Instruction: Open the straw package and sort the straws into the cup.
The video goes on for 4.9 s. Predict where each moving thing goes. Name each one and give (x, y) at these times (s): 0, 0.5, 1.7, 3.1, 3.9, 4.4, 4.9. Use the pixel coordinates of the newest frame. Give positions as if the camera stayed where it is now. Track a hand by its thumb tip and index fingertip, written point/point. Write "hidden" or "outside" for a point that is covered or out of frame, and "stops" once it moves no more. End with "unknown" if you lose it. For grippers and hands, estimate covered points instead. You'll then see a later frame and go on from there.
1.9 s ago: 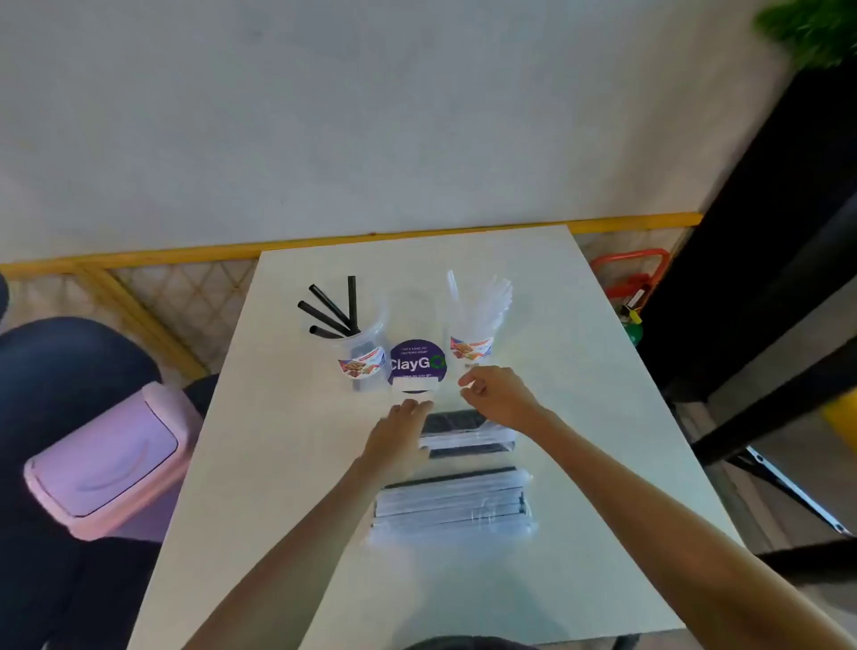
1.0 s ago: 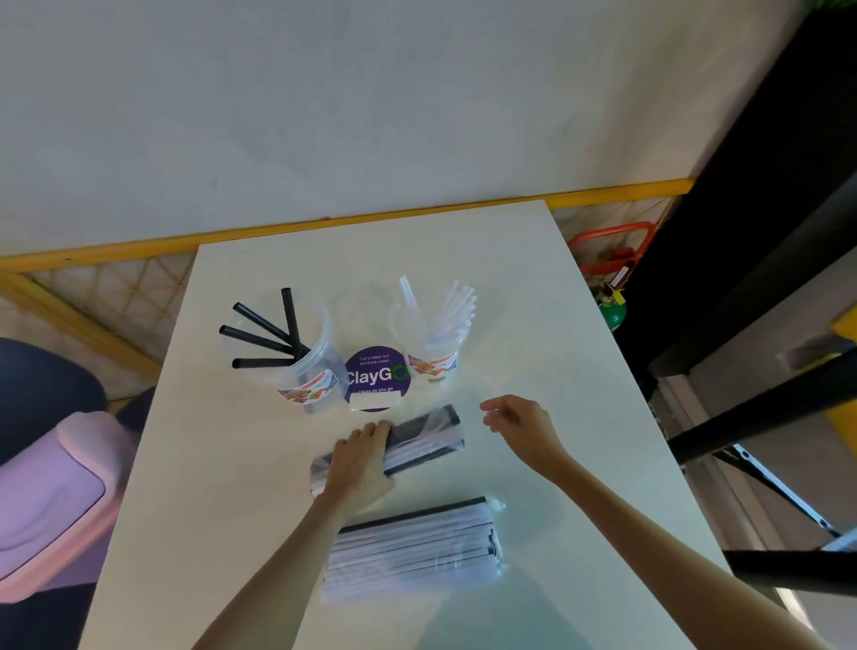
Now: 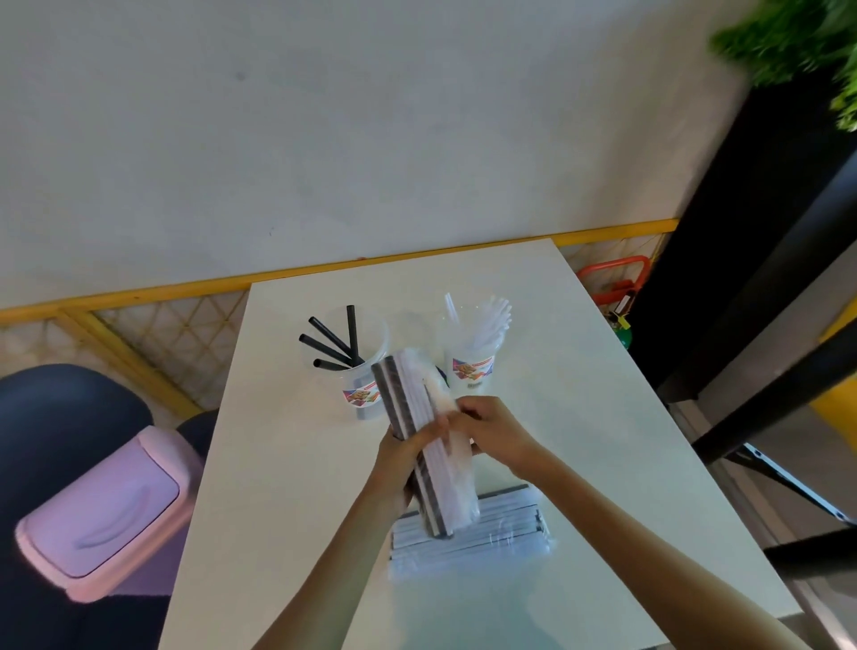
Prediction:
plastic package of black and white straws: (427, 442) (417, 431) (416, 436) (419, 434) (443, 431) (432, 442) (429, 447)
left hand: (454, 425)/(441, 409) (435, 416)/(428, 405) (421, 436)/(412, 430) (429, 472)/(427, 471) (404, 405)/(409, 407) (365, 422)/(367, 425) (376, 453)/(371, 464)
right hand: (445, 416)/(446, 425) (438, 429)/(442, 419) (477, 341)/(463, 337) (463, 392)/(449, 388) (458, 380)/(470, 385) (481, 410)/(486, 414) (501, 391)/(500, 381)

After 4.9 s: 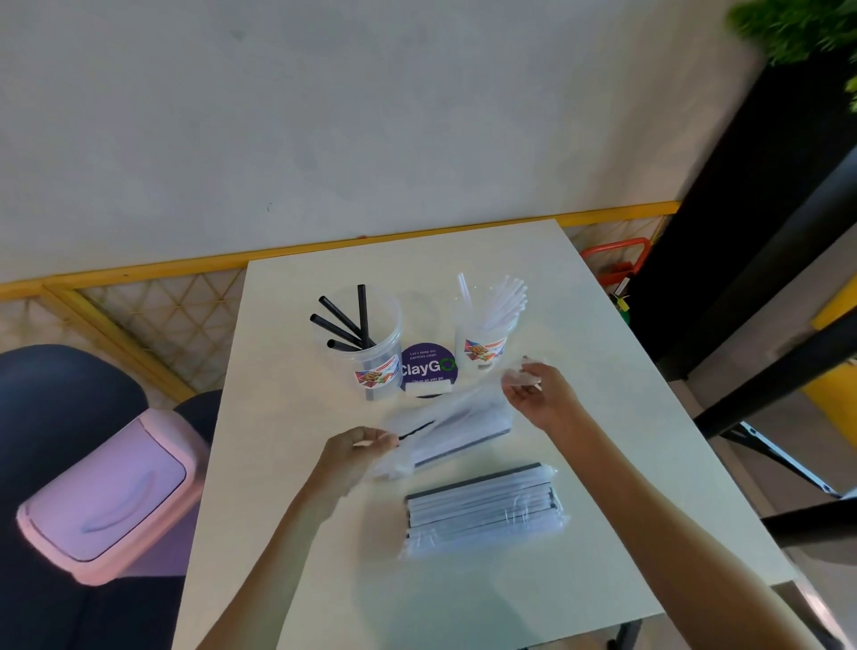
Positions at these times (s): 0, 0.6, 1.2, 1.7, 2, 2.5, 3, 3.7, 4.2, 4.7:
plastic package of black and white straws: (446, 428) (424, 445) (441, 435) (445, 431) (455, 434) (467, 434) (458, 426) (447, 429) stops
left hand: (394, 434)/(388, 445) (350, 411)/(351, 419) (395, 447)/(390, 457) (384, 421)/(377, 416) (383, 404)/(359, 415) (417, 422)/(425, 400) (414, 445)/(401, 395) (393, 440)/(358, 414) (388, 443)/(363, 422) (377, 434)/(366, 420)
right hand: (519, 372)/(520, 362) (479, 433)/(492, 447) (516, 386)/(514, 382) (485, 419)/(504, 424) (513, 381)/(530, 387) (516, 395)/(509, 382) (524, 410)/(499, 366) (439, 430)/(428, 405) (439, 430)/(433, 408) (441, 421)/(437, 405)

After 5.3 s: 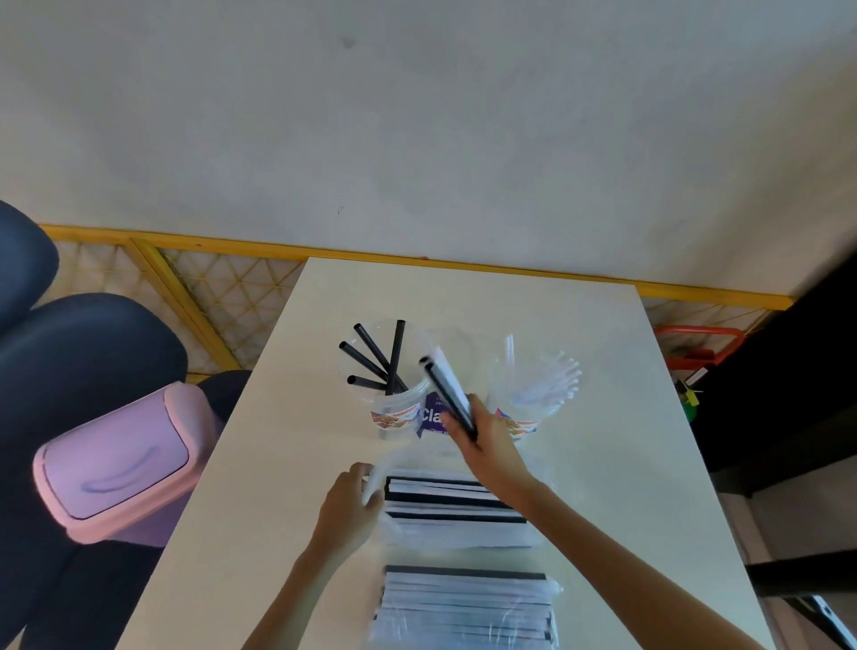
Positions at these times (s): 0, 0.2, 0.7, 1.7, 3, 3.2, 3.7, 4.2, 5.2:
black straw: (447, 398) (479, 401) (473, 468) (388, 362) (404, 355) stops
black straw: (454, 401) (496, 398) (495, 467) (495, 448) (534, 453) (545, 456) (593, 462) (612, 465) (589, 454)
bunch of white straws: (453, 386) (488, 401) (484, 477) (483, 450) (522, 450) (527, 451) (507, 302) (536, 353) (533, 354)
bunch of white straws: hidden hidden hidden hidden hidden hidden (575, 463) (592, 463) (570, 449)
left hand: (374, 489)/(373, 469) (379, 455)/(381, 434) (457, 388)/(450, 403) (382, 328)/(383, 293) (498, 373)/(496, 395) (499, 372)/(506, 388) (472, 246)/(473, 252) (526, 331)/(522, 330) (533, 335)/(531, 308)
right hand: (444, 412)/(450, 422) (465, 360)/(463, 382) (447, 428)/(440, 441) (456, 410)/(441, 412) (499, 402)/(468, 418) (508, 407)/(472, 417) (552, 412)/(524, 412) (577, 417)/(551, 408) (555, 406)/(526, 400)

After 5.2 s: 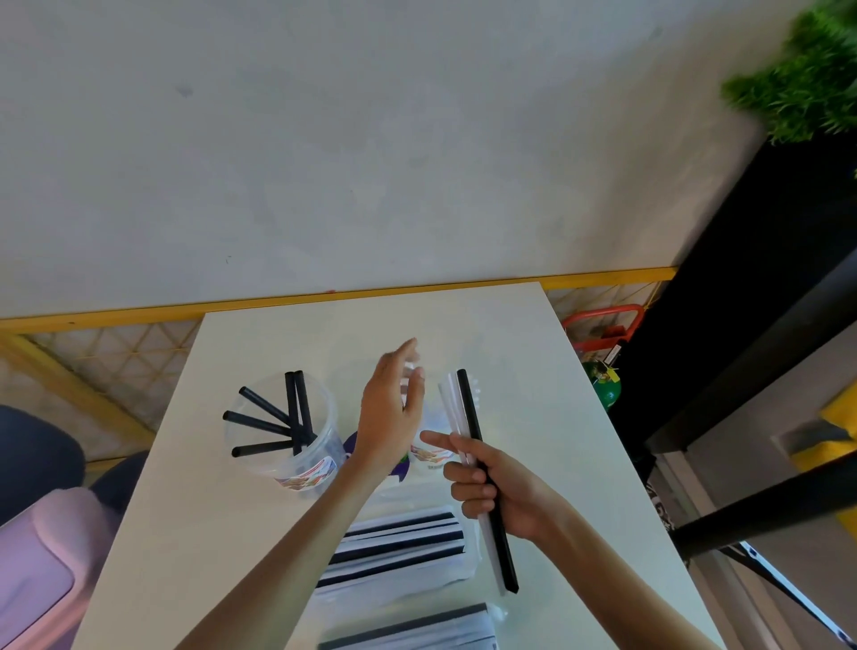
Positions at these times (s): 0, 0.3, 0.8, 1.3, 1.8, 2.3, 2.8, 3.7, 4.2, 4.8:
black straw: (486, 480) (471, 486) (487, 490) (499, 490) (492, 486) (426, 492) (220, 351) (288, 414) stops
bunch of white straws: (473, 476) (456, 482) (416, 368) (421, 388) (415, 392) stops
left hand: (417, 367)/(412, 338) (442, 403)/(436, 413) (392, 320)/(396, 320) (423, 366)/(431, 333) (425, 393)/(428, 360) (404, 415)/(393, 394) (186, 314)/(122, 265) (271, 404)/(271, 383) (276, 427)/(284, 398) (310, 543)/(320, 531)
right hand: (445, 438)/(419, 437) (426, 442)/(403, 447) (450, 439)/(416, 444) (461, 441)/(433, 445) (453, 440)/(428, 442) (382, 461)/(392, 477) (378, 451)/(350, 472) (374, 478)/(366, 480) (364, 522)/(351, 531) (377, 536)/(375, 511)

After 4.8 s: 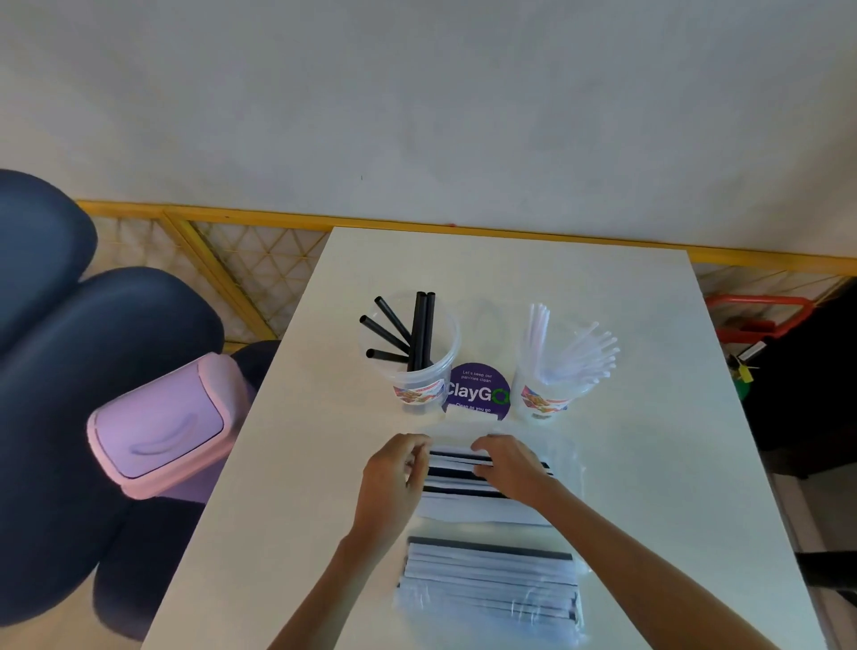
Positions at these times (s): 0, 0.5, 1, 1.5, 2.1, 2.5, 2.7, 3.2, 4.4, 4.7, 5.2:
bunch of white straws: hidden hidden hidden hidden (494, 431) (510, 425) (516, 421) (533, 259) (541, 340) stops
pair of black straws: hidden (460, 474) (467, 478) (479, 466) (500, 424) (523, 424) (535, 426) (607, 436) (529, 381) (412, 218) (406, 329)
pair of white straws: hidden hidden hidden hidden (511, 426) (533, 425) (545, 428) (612, 441) (557, 426) (537, 415) (529, 414)
left hand: (425, 450)/(433, 443) (417, 459)/(424, 454) (413, 459)/(425, 454) (414, 452)/(424, 449) (436, 417)/(446, 410) (486, 374)/(494, 385) (492, 365)/(499, 374) (527, 215)/(502, 148) (502, 301)/(502, 301) (370, 145)/(341, 100) (405, 309)/(405, 288)
right hand: (473, 463)/(472, 441) (469, 468)/(473, 448) (474, 475)/(478, 453) (482, 451)/(480, 433) (478, 420)/(468, 432) (496, 407)/(473, 415) (509, 410)/(484, 418) (579, 412)/(552, 410) (534, 373)/(497, 375) (519, 373)/(485, 372) (511, 373)/(478, 372)

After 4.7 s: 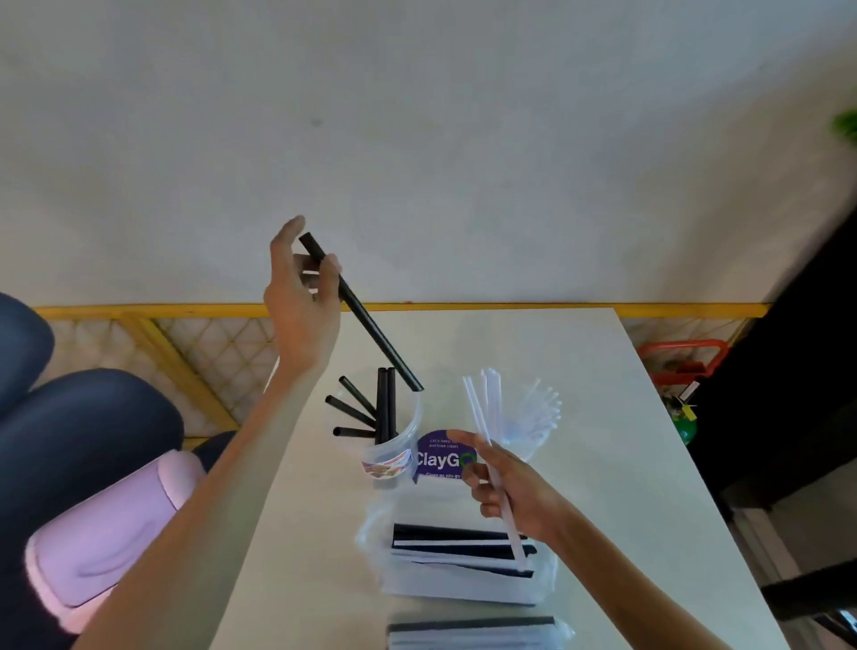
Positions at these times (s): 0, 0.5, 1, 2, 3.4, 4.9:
pair of black straws: (362, 312) (367, 404) (384, 397) stops
pair of white straws: (494, 472) (488, 472) (482, 474) (484, 341) (494, 403) (494, 403)
left hand: (325, 254)/(300, 222) (367, 386)/(366, 366) (377, 377)/(369, 353) (462, 289)/(453, 256) (410, 447)/(418, 426) (400, 507)/(406, 486)
right hand: (474, 434)/(444, 437) (467, 435)/(438, 438) (464, 435)/(435, 440) (513, 438)/(478, 457) (456, 527)/(448, 512) (452, 536)/(451, 522)

